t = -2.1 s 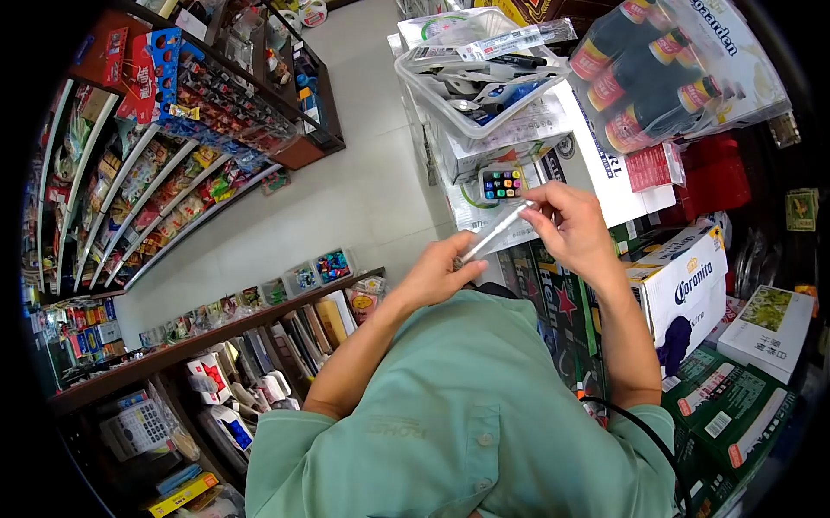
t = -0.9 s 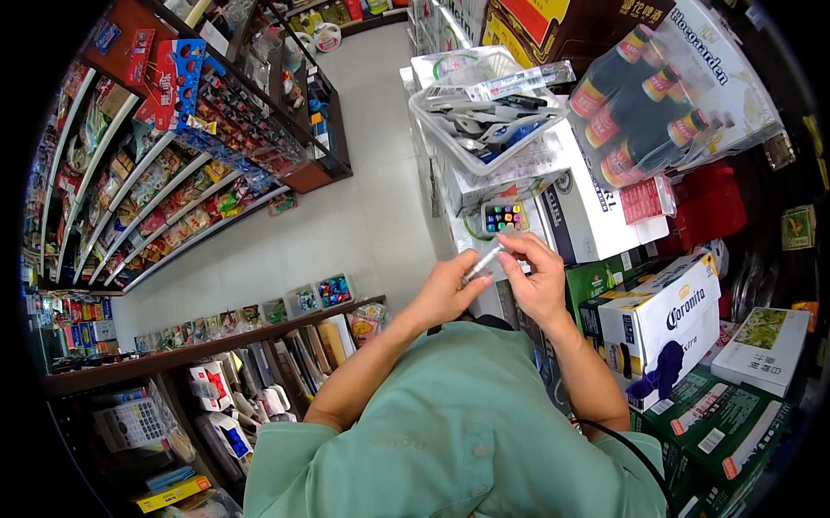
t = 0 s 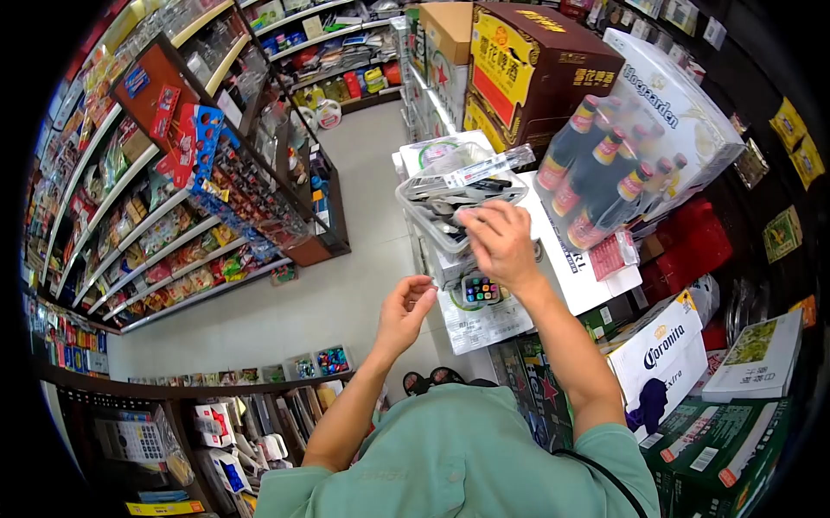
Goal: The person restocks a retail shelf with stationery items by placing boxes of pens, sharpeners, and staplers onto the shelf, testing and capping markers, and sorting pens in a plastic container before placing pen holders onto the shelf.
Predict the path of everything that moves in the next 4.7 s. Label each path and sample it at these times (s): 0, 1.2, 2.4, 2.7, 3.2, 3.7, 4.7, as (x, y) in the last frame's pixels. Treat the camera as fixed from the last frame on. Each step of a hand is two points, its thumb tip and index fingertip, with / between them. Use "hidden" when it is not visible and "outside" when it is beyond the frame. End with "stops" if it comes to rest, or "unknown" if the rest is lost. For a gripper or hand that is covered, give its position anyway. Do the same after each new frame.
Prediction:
clear plastic tub of pens: (460, 197) (429, 192) (330, 359) (368, 359) (444, 395) (457, 398) (416, 399)
packaged pen with white barcode label: (488, 166) (488, 166) (488, 166) (488, 166) (488, 166) (395, 389) (407, 376)
left hand: (431, 291)/(430, 279) (394, 254)/(392, 237) (341, 402)/(332, 390) (370, 392)/(363, 385) (418, 422)/(419, 423) (403, 386)/(402, 394) (394, 387)/(396, 374)
right hand: (475, 234)/(465, 218) (545, 245)/(556, 225) (412, 368)/(409, 365) (412, 374)/(413, 374) (456, 404)/(458, 405) (464, 404)/(469, 392) (442, 398)/(444, 400)

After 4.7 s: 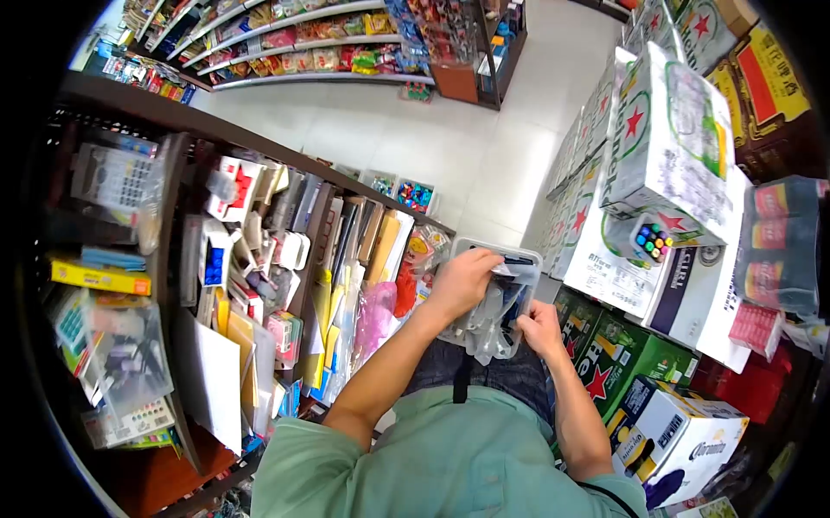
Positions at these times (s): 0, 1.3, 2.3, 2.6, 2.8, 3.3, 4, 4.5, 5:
clear plastic tub of pens: (490, 298) (478, 265) (465, 113) (285, 69) (258, 136) (293, 85) hidden hidden hidden
packaged pen with white barcode label: (508, 269) hidden (355, 120) (355, 120) (355, 120) (355, 120) hidden hidden hidden
left hand: (485, 271)/(499, 258) (492, 242)/(519, 217) (264, 186)/(273, 147) (129, 181)/(178, 188) (95, 182)/(139, 164) (141, 172)/(187, 146) unknown
right hand: (520, 319)/(519, 322) (517, 298)/(515, 298) (592, 133)/(567, 129) outside outside outside unknown

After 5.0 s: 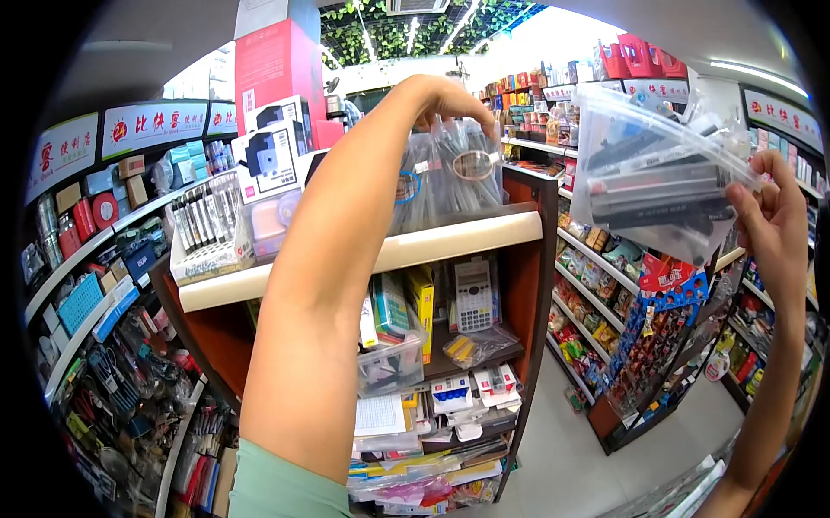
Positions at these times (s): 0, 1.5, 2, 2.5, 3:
clear plastic tub of pens: (659, 175) (481, 130) (464, 170) (487, 170) (482, 172)
left hand: (490, 134)/(468, 128) (404, 103)/(376, 101) (394, 101)/(380, 84) (461, 151)/(452, 126) (426, 165)/(420, 133)
right hand: (732, 184)/(744, 178) (487, 90)/(490, 88) (450, 127)/(456, 117) (499, 146)/(506, 126) (503, 141)/(512, 129)

